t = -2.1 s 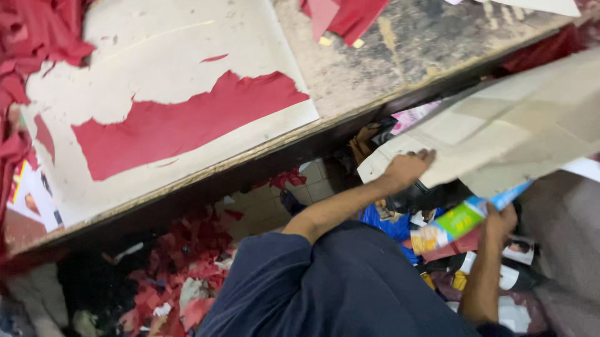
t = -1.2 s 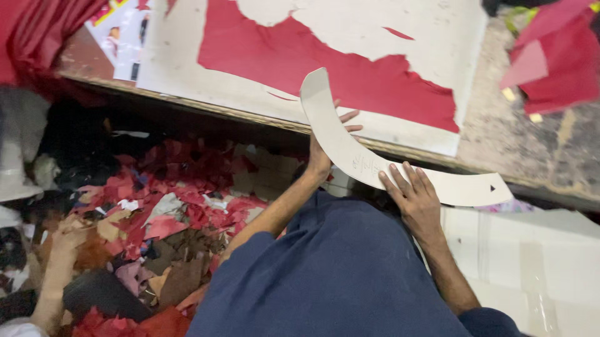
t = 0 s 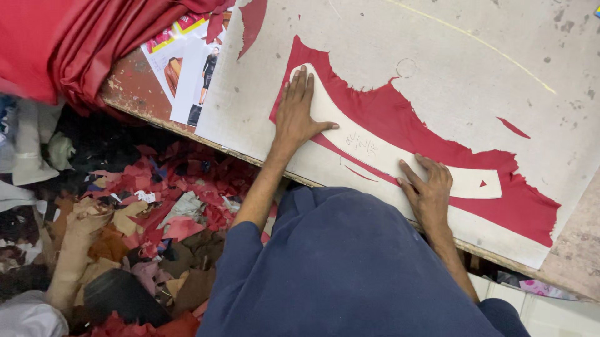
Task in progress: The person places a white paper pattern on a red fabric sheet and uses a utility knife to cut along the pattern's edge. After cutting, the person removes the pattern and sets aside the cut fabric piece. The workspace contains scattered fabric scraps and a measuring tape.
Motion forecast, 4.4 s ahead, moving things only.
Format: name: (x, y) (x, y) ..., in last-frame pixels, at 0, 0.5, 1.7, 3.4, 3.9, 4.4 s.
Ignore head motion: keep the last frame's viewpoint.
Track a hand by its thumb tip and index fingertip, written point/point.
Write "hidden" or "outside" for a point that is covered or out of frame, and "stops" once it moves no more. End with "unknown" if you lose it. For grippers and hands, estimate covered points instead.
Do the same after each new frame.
curved white paper pattern with printed back: (370, 150) (352, 144) (357, 147) (327, 133) (329, 135) (338, 135)
left hand: (336, 129)/(307, 73) (320, 123)/(295, 62) (315, 122)/(291, 61) (326, 135)/(289, 79) (326, 136)/(290, 78) (335, 134)/(301, 75)
right hand: (398, 182)/(402, 163) (440, 197)/(444, 183) (460, 198)/(475, 191) unknown

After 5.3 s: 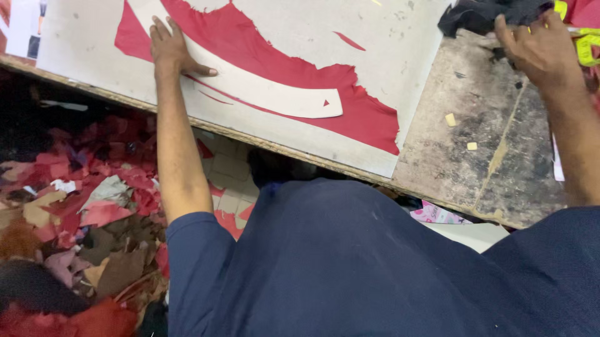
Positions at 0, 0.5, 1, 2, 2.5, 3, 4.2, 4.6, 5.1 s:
curved white paper pattern with printed back: (230, 81) (221, 77) (234, 79) (231, 72) (229, 71) (231, 77) (219, 77) (215, 82) (209, 91)
blue utility knife: hidden hidden hidden (322, 107) (325, 107) (321, 112) (425, 80) (433, 95) (433, 95)
pointed black leather piece: (473, 16) (473, 16) (473, 16) (473, 16) (473, 16) (473, 16) (473, 16) (450, 19) (445, 33)
yellow measuring tape: (583, 42) (590, 56) (511, 55) hidden hidden hidden (586, 52) stops
left hand: (219, 76)/(165, 7) (219, 77)/(167, 10) (221, 74)/(167, 9) (202, 53)/(171, 10) (199, 54)/outside (194, 50)/outside (205, 69)/(159, 14) (197, 74)/(152, 21) (194, 76)/(154, 26)
right hand: (516, 36)/(508, 22) (535, 55)/(516, 44) (512, 43)/(513, 39) (318, 117)/(311, 94) (317, 116)/(315, 93) (315, 116)/(311, 99) (432, 93)/(434, 74) (475, 13)/outside (482, 32)/(485, 16)

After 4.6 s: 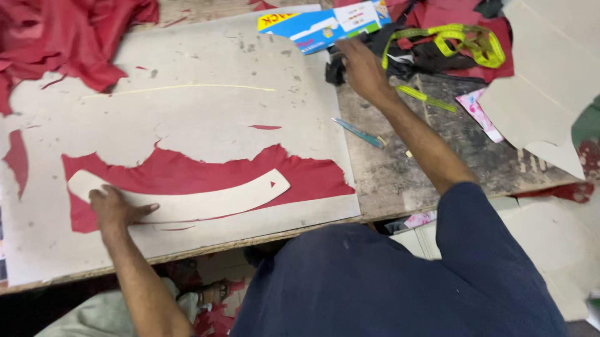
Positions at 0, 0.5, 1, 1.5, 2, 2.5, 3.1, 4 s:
pointed black leather piece: (339, 66) (344, 72) (327, 157) (275, 113) (269, 117) (268, 116) (268, 114) (265, 109)
bunch of black leather scraps: (384, 39) (384, 39) (384, 39) (384, 39) (368, 32) (342, 26) (346, 35) (335, 41)
left hand: (159, 209)/(102, 188) (157, 213)/(105, 193) (298, 151)/(288, 145) (238, 111)/(236, 116) (239, 132)/(225, 119) (230, 149)/(218, 135) (223, 156)/(212, 146) (222, 151)/(212, 143)
right hand: (350, 63)/(341, 45) (367, 67)/(361, 56) (321, 131)/(315, 142) (349, 90)/(345, 79) (346, 68)/(346, 45) (351, 40)/(353, 31) (345, 59)/(342, 50) (349, 61)/(346, 52)

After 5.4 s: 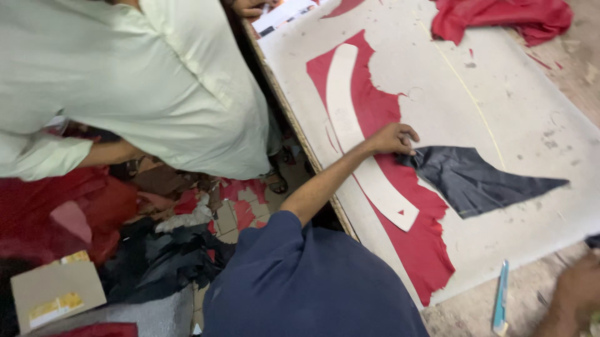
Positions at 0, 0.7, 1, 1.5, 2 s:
pointed black leather piece: (473, 180) (489, 187) (490, 188) outside outside
bunch of black leather scraps: (593, 242) (465, 177) (459, 180) outside outside
left hand: (415, 154)/(417, 142) (433, 161)/(428, 154) (438, 168)/(427, 156) (499, 236)/(528, 223) (355, 142)/(357, 127)
right hand: (580, 255)/(585, 248) (460, 202)/(473, 186) (457, 209)/(466, 194) (598, 288)/outside (508, 309)/(518, 297)

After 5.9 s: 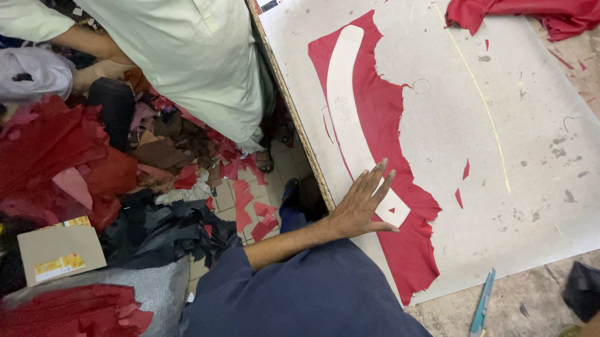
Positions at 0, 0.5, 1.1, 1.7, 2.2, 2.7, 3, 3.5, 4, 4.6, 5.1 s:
curved white paper pattern with printed back: (349, 131) (349, 131) (349, 131) (349, 131) (350, 129) (344, 131) (348, 136) (351, 129) (358, 144) (363, 143) (363, 142)
blue utility knife: (483, 302) (483, 302) (483, 302) (482, 293) (484, 301) (380, 234) (381, 231) (327, 155) (295, 91) (299, 143) (305, 154)
left hand: (397, 235)/(393, 172) (394, 227)/(386, 164) (260, 77)/(246, 41) (335, 196)/(338, 188) (354, 101)/(361, 51) (342, 114)/(357, 57) (344, 114)/(357, 57) (350, 96)/(360, 67) (368, 77)/(391, 45) (362, 84)/(388, 46) (362, 76)/(384, 40)

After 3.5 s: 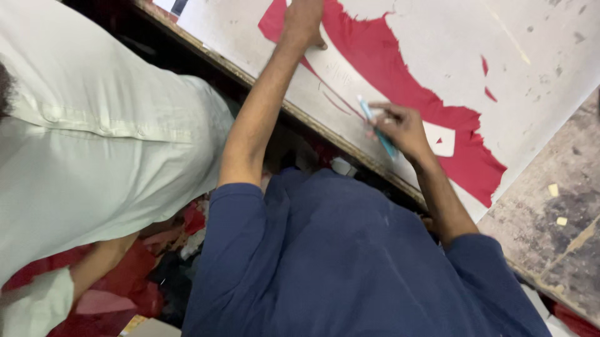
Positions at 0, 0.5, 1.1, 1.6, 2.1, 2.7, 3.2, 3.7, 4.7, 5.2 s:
curved white paper pattern with printed back: (347, 82) (362, 93) (364, 88) (360, 87) (369, 91) (384, 99) (371, 87) (341, 65) (353, 86) (350, 83)
blue utility knife: (378, 129) (298, 84) (318, 129) (334, 136) (311, 78) outside (278, 7) (333, 86) outside outside
left hand: (326, 49)/(317, 11) (328, 17)/outside (325, 28)/outside (320, 20)/outside (333, 5)/outside (340, 23)/outside (331, 27)/outside (324, 52)/outside (318, 49)/outside (322, 59)/outside
right hand: (375, 125)/(371, 107) (305, 92)/(307, 76) (313, 106)/(304, 106) (324, 116)/(315, 115) (312, 66)/(315, 42) outside (295, 28)/(291, 17) (337, 91)/(329, 80) outside outside

